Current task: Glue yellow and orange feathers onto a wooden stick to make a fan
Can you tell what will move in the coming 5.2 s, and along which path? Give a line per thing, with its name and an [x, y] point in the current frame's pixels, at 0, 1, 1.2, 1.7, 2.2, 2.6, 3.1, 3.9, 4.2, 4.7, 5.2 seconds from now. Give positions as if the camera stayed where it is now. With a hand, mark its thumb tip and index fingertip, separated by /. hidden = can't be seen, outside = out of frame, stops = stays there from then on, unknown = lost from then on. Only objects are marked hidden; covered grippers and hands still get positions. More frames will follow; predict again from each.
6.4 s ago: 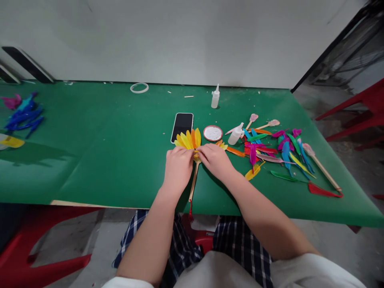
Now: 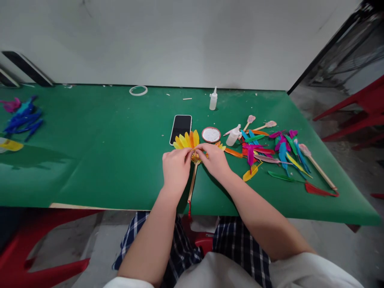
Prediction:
single yellow feather: hidden [198, 142] [198, 144] [198, 152] [200, 155] [199, 156] [198, 161] [199, 160] [199, 162] [198, 162] [199, 165]
left hand: [193, 152]/[194, 151] [192, 151]/[191, 147] [191, 151]/[190, 148] [194, 154]/[196, 152] [194, 156]/[196, 160] [195, 157]/[196, 155] [197, 163]/[199, 167] [196, 163]/[198, 168] [196, 165]/[198, 170] [198, 165]/[198, 172] [198, 169]/[197, 178]
right hand: [197, 151]/[193, 150] [208, 141]/[206, 142] [208, 143]/[205, 143] [199, 151]/[197, 153] [200, 156]/[198, 159] [199, 155]/[197, 157] [200, 160]/[202, 164] [200, 160]/[198, 163] [200, 162]/[199, 165] [200, 163]/[199, 166] [200, 166]/[199, 169]

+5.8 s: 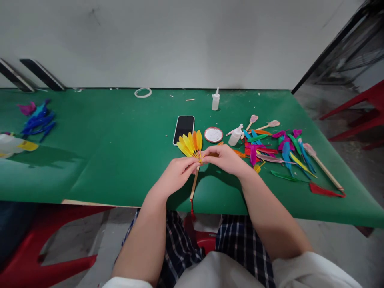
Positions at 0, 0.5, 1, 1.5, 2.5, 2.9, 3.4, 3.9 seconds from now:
left hand: [199, 164]/[201, 170] [196, 161]/[196, 163] [196, 156]/[197, 157] [195, 158]/[196, 160] [195, 157]/[198, 158] [196, 159]/[199, 162] [196, 157]/[197, 153] [197, 158]/[202, 157]
right hand: [202, 161]/[201, 162] [199, 158]/[197, 159] [199, 154]/[198, 154] [200, 154]/[198, 155] [199, 153]/[197, 155] [201, 155]/[198, 157] [201, 153]/[199, 154] [202, 152]/[198, 152]

